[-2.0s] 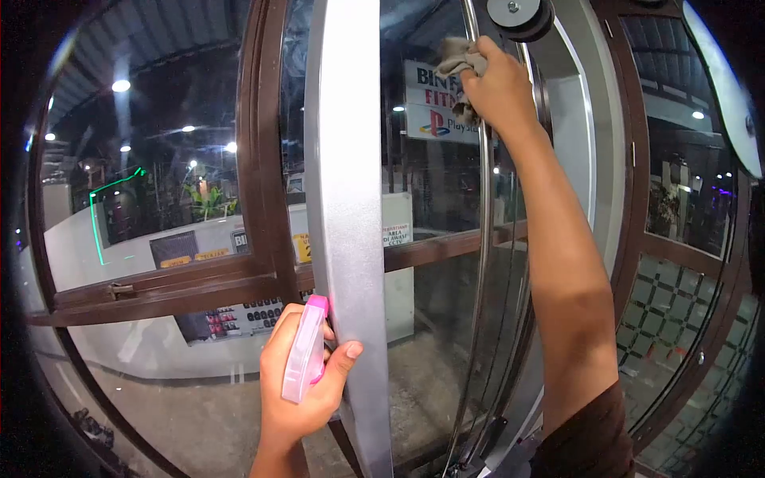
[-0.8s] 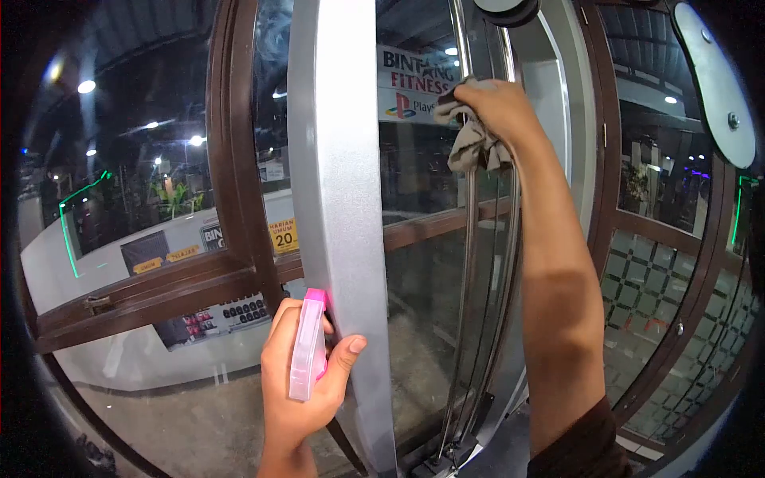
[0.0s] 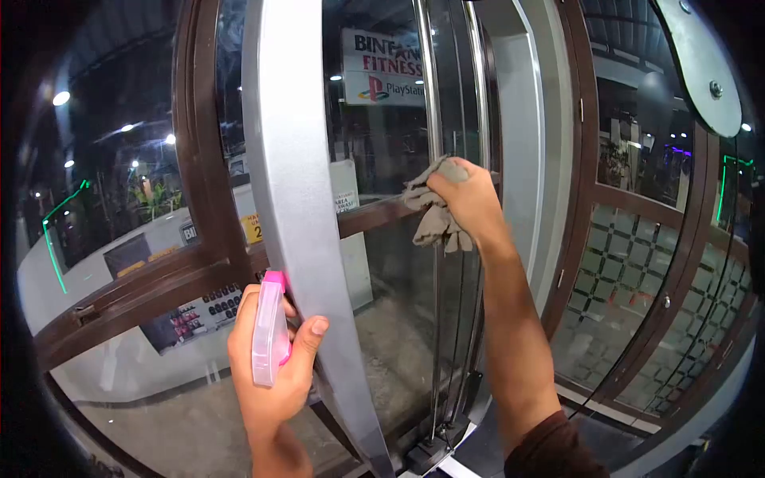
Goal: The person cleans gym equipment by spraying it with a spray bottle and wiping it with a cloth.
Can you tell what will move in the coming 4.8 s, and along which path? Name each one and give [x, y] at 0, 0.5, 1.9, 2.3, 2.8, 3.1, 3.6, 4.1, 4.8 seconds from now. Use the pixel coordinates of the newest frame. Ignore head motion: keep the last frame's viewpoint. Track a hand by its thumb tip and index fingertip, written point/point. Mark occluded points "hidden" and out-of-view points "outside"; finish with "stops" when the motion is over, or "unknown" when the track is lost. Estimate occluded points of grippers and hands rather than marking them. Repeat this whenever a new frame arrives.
clear spray bottle with pink nozzle: [270, 329] [270, 327] [348, 463] outside outside outside outside outside outside
beige cleaning cloth: [438, 206] [437, 252] [440, 367] [437, 388] [434, 410] [433, 420] [431, 429] [438, 443] [431, 432]
left hand: [324, 318]/[293, 312] [325, 313]/[292, 309] [388, 464]/[369, 454] outside outside outside outside outside outside
right hand: [429, 178]/[430, 173] [430, 234]/[433, 229] [430, 368]/[439, 359] [428, 390]/[438, 383] [430, 409]/[438, 401] [431, 421]/[437, 413] [429, 428]/[435, 422] [437, 448]/[441, 442] [425, 423]/[424, 415]

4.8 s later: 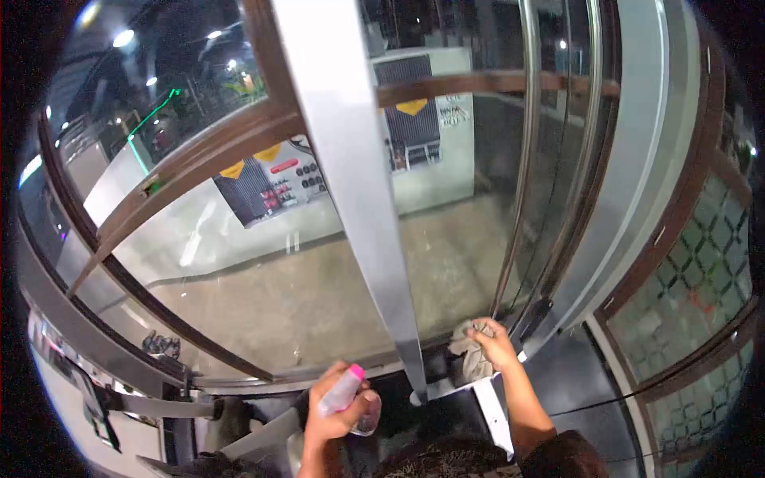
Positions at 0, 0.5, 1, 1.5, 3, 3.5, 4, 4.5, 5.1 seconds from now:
clear spray bottle with pink nozzle: [344, 392] [264, 303] [250, 255] [235, 266] [198, 350] [260, 431] [293, 428] [375, 424] [322, 459]
beige cleaning cloth: [471, 348] hidden hidden [340, 141] [341, 142] outside [288, 6] [452, 412] [403, 367]
left hand: [372, 397]/[362, 389] [296, 305]/[290, 295] [268, 256]/[269, 250] [250, 272]/[252, 265] [215, 335]/[221, 326] [283, 423]/[274, 414] [317, 427]/[309, 422] [386, 425]/[379, 425] [335, 459]/[329, 459]

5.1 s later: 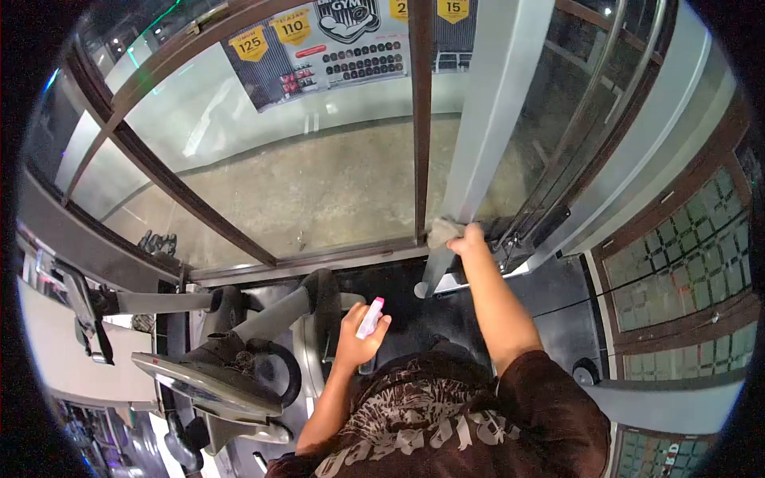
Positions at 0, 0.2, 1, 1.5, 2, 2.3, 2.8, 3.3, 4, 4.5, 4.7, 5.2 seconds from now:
clear spray bottle with pink nozzle: [371, 319] [351, 323] [343, 327] [406, 316] [409, 317] [389, 331] [390, 359] [390, 344] [413, 378] [412, 372] [421, 353] [409, 360]
beige cleaning cloth: [446, 232] [473, 180] [449, 228] [576, 213] [469, 312] [442, 295] [444, 274] [470, 278] [427, 295] [443, 284] [456, 302] [440, 330]
left hand: [387, 319]/[378, 319] [368, 321]/[362, 323] [362, 322]/[353, 325] [417, 321]/[409, 318] [420, 320]/[412, 318] [399, 332]/[396, 331] [400, 359]/[395, 355] [399, 339]/[395, 340] [420, 375]/[414, 372] [420, 369]/[414, 366] [427, 352]/[421, 346] [416, 356]/[412, 354]
right hand: [466, 217]/[455, 210] [496, 172]/[480, 163] [463, 216]/[454, 210] [594, 203]/[594, 191] [477, 296]/[471, 296] [449, 282]/[444, 282] [453, 262]/[451, 259] [482, 272]/[474, 273] [434, 289]/[431, 290] [452, 278]/[451, 279] [469, 302]/[470, 301] [455, 329]/[459, 327]

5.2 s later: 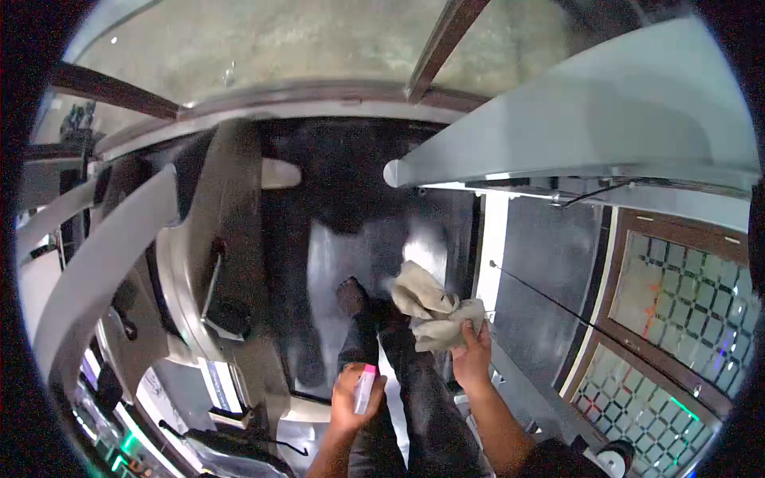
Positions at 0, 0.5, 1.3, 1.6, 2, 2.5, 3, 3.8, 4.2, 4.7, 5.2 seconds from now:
clear spray bottle with pink nozzle: [365, 390] outside hidden hidden hidden hidden hidden hidden hidden hidden hidden
beige cleaning cloth: [434, 308] [554, 391] hidden hidden hidden hidden hidden hidden hidden hidden hidden
left hand: [381, 380]/[371, 378] outside unknown
right hand: [468, 325]/[472, 312] [618, 394]/[591, 359] unknown

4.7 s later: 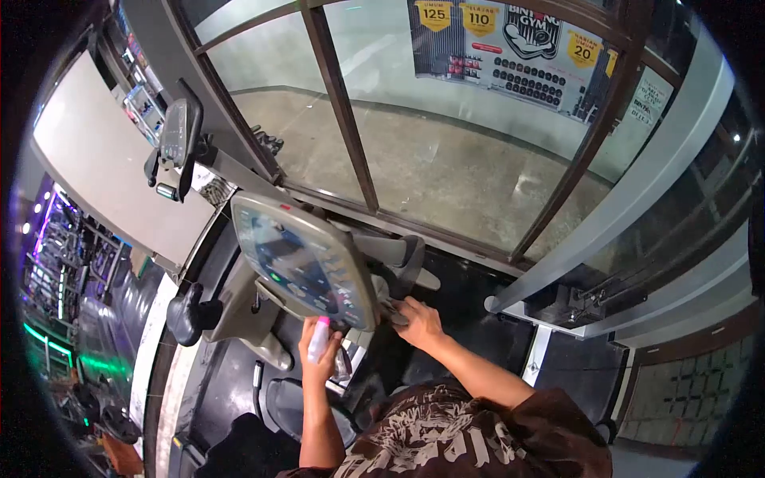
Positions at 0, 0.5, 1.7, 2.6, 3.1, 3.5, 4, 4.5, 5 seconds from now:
clear spray bottle with pink nozzle: [320, 341] [326, 345] [317, 341] [265, 375] [256, 376] [262, 381] [269, 374] [279, 382] [315, 350]
beige cleaning cloth: [390, 306] [388, 260] [392, 297] [363, 339] [291, 314] [330, 342] [315, 331] [381, 337] [392, 294]
left hand: [340, 334]/[330, 335] [341, 331]/[329, 322] [336, 336]/[329, 333] [278, 371]/[281, 362] [266, 372]/[270, 366] [273, 379]/[272, 377] [285, 373]/[285, 361] [295, 380]/[295, 372] [333, 342]/[329, 330]
right hand: [395, 318]/[392, 302] [386, 264]/[385, 255] [388, 306]/[385, 290] [369, 338]/[358, 325] [299, 332]/[288, 320] [341, 354]/[329, 341] [329, 347]/[319, 334] [399, 347]/[376, 339] [396, 304]/[386, 285]

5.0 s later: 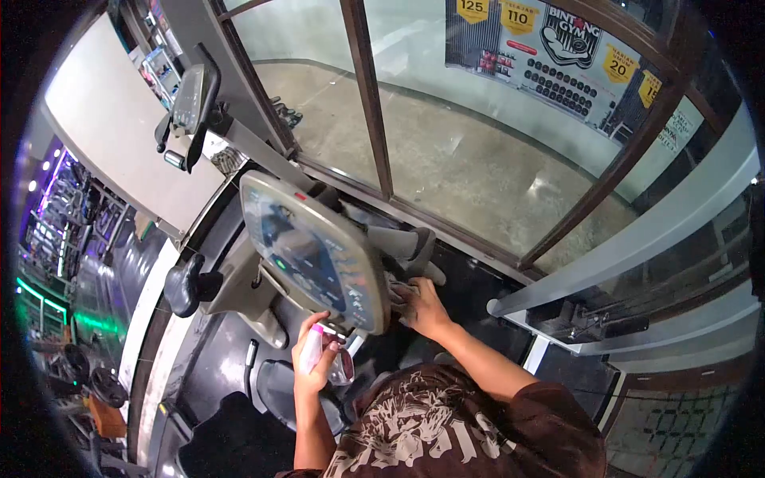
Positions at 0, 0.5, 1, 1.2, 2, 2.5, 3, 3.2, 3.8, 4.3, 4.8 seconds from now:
clear spray bottle with pink nozzle: [317, 351] [325, 340] [323, 338] [324, 338] [320, 340] [314, 347] [310, 345] [309, 348] [306, 348] [277, 387] [283, 390]
beige cleaning cloth: [403, 296] [387, 240] [413, 261] [390, 252] [399, 279] [403, 262] [410, 313] [421, 264] [374, 337] [382, 335] [296, 321]
left hand: [337, 345]/[334, 331] [340, 328]/[333, 324] [338, 325]/[330, 319] [338, 327]/[329, 319] [338, 333]/[331, 331] [335, 346]/[329, 334] [330, 350]/[325, 339] [330, 354]/[324, 346] [323, 349]/[323, 334] [289, 379]/[289, 373] [296, 383]/[296, 382]
right hand: [405, 307]/[397, 287] [390, 251]/[391, 231] [419, 278]/[409, 253] [394, 256]/[393, 237] [402, 288]/[396, 270] [396, 269]/[399, 247] [407, 321]/[403, 301] [409, 272]/[415, 253] [374, 341]/[375, 320] [372, 352]/[346, 339] [308, 336]/[295, 327]

